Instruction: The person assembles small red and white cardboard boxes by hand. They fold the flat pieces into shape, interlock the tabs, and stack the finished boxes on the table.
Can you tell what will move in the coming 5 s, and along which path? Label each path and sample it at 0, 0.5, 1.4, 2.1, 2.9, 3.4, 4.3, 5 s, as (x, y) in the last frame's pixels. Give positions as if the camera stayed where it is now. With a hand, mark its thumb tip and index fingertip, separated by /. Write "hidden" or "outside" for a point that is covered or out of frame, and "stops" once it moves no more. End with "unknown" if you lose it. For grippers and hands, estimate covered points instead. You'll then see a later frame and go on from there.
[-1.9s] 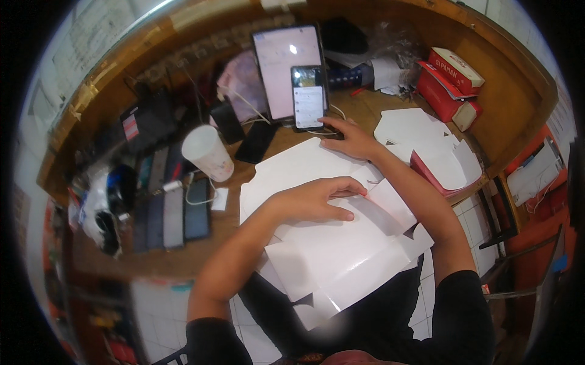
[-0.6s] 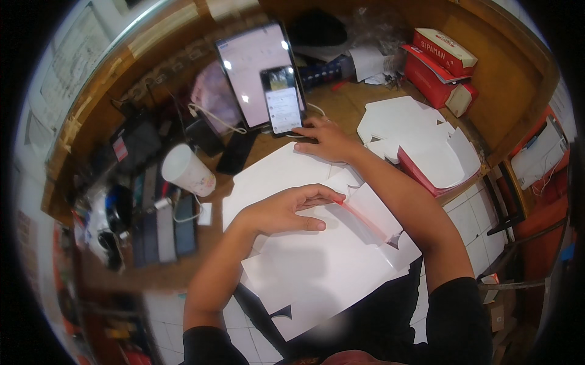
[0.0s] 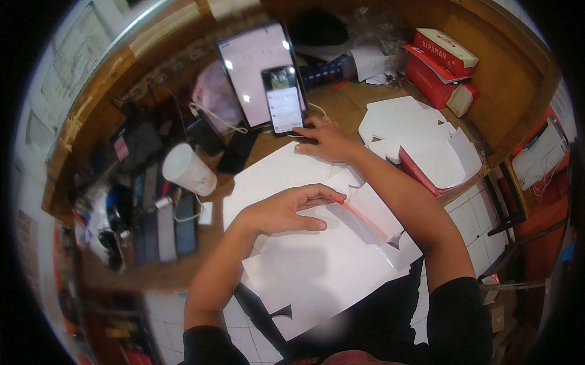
right hand: (298, 151)/(296, 131) (297, 151)/(295, 129) (298, 142)/(294, 116) (298, 143)/(292, 118) (298, 143)/(293, 117) (297, 143)/(293, 114) (296, 144)/(292, 118) (297, 133)/(295, 109)

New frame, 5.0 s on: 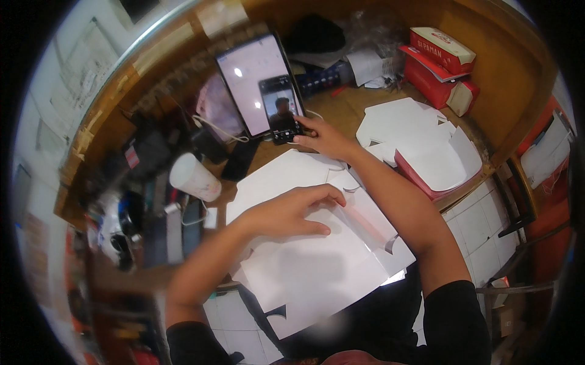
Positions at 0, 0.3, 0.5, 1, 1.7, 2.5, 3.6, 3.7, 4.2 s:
red and white cardboard box: (309, 245) (309, 253) (303, 263) (225, 326) (214, 334) (220, 328) (299, 272) (298, 270) (301, 297)
left hand: (329, 231)/(344, 207) (326, 206)/(331, 200) (296, 205)/(307, 197) (223, 252)/(180, 232) (258, 304)/(244, 266) (242, 309)/(254, 284) (302, 326)/(312, 318) (299, 321)/(308, 314) (300, 299)/(301, 295)
right hand: (296, 140)/(294, 117) (303, 97)/(303, 86) (309, 80)/(303, 75) (323, 335)/(329, 327) (305, 332)/(303, 324) (297, 330)/(303, 329) (356, 241)/(349, 218) (351, 272)/(343, 252) (354, 339)/(367, 325)

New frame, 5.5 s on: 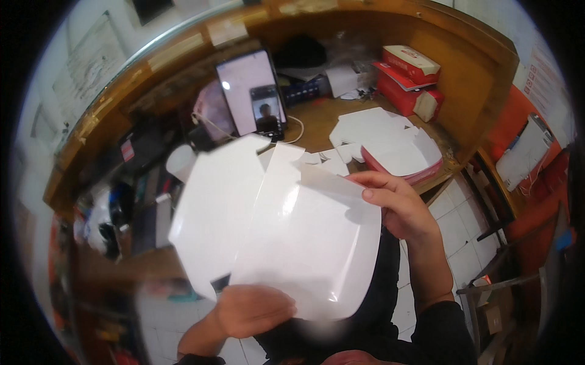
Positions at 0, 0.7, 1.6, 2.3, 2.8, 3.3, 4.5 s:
red and white cardboard box: (279, 228) (394, 115) (384, 147) stops
red and white cardboard box: (284, 203) (284, 203) (284, 203) (286, 226) (257, 240) (135, 304) (220, 302)
left hand: (282, 310)/(291, 306) (387, 166)/(387, 160) (390, 186)/(394, 175) (342, 197)/(318, 189) (279, 205)/(277, 184) (144, 356)/(120, 337) (246, 301)/(232, 295)
right hand: (362, 192)/(343, 173) (447, 129)/(442, 121) (423, 180)/(422, 174) (375, 192)/(368, 180) (368, 207)/(361, 201) (345, 186)/(346, 167) (281, 143)/(278, 124)

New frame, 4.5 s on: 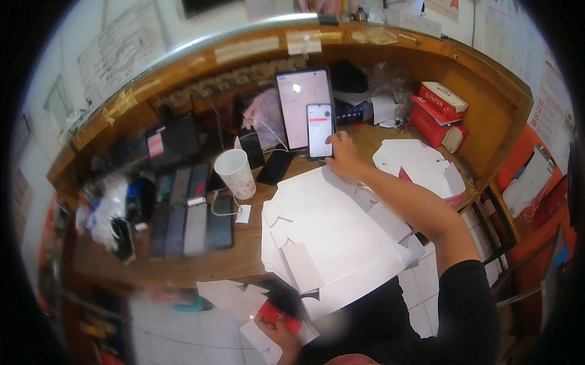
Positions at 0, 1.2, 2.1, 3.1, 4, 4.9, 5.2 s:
red and white cardboard box: (261, 315) (263, 313) (253, 333) (352, 353) (453, 292) (441, 296) (446, 283)
left hand: (280, 315)/(263, 308) (284, 314)/(266, 306) (242, 342)/(228, 325) (368, 332)/(363, 318) (418, 347)/(437, 335) (430, 300)/(428, 302) (439, 293)/(437, 295)
right hand: (328, 161)/(327, 143) (318, 178)/(318, 152) (321, 354)/(316, 352) (393, 344)/(400, 341) (490, 303)/(490, 303) (449, 295)/(456, 290) (452, 289)/(451, 286)

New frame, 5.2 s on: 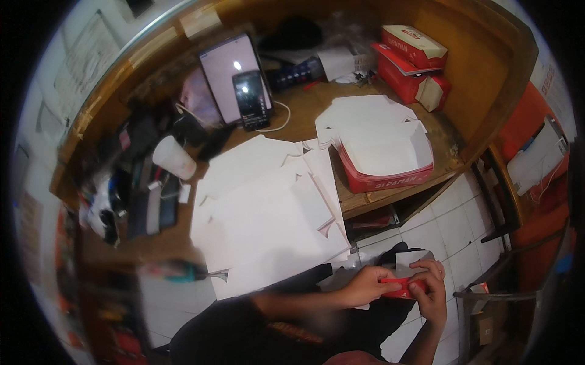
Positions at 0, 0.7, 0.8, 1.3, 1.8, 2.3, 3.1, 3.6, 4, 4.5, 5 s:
red and white cardboard box: (399, 281) (477, 268) (502, 248) (387, 89) (376, 109) (374, 135) (372, 141) stops
bunch of flat cardboard box blanks: (267, 214) (267, 214) (267, 214) (267, 214) (267, 214) (267, 214) (267, 214) (261, 198) (259, 203) (255, 198) (295, 212)
left hand: (398, 287)/(396, 288) (375, 329)/(394, 327) (343, 340)/(359, 343) (340, 193)/(351, 144) (355, 161)/(354, 160) (373, 189)/(375, 167) (280, 280)/(278, 236) (259, 254)/(270, 235) (259, 246)/(275, 229) (262, 242)/(276, 227) (301, 279)/(295, 241)
right hand: (411, 288)/(412, 283) (510, 311)/(502, 294) (519, 301)/(511, 286) (459, 132)/(455, 128) (426, 139)/(430, 130) (407, 182)/(405, 166) (368, 236)/(372, 227) (340, 263)/(342, 261) (303, 236)/(295, 220) (307, 223)/(301, 209) (338, 238)/(344, 210)

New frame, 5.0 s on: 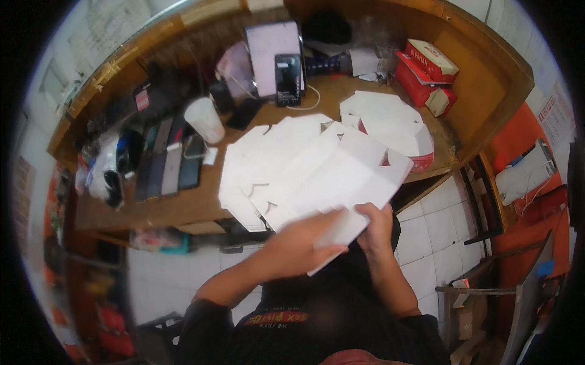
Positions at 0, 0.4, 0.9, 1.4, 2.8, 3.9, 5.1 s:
bunch of flat cardboard box blanks: (320, 182) (333, 176) (383, 192) (407, 193) (303, 196) (304, 186) (321, 197)
left hand: (331, 236)/(329, 201) (234, 172)/(245, 144) (320, 259)/(330, 177) (347, 257)/(363, 175) (308, 160)/(311, 158) (309, 134)/(307, 153) (341, 191)/(315, 166)
right hand: (359, 205)/(363, 183) (407, 207)/(401, 178) (380, 222)/(374, 200) (372, 220)/(367, 197) (342, 169)/(339, 162) (337, 147)/(334, 137) (335, 151)/(334, 142)

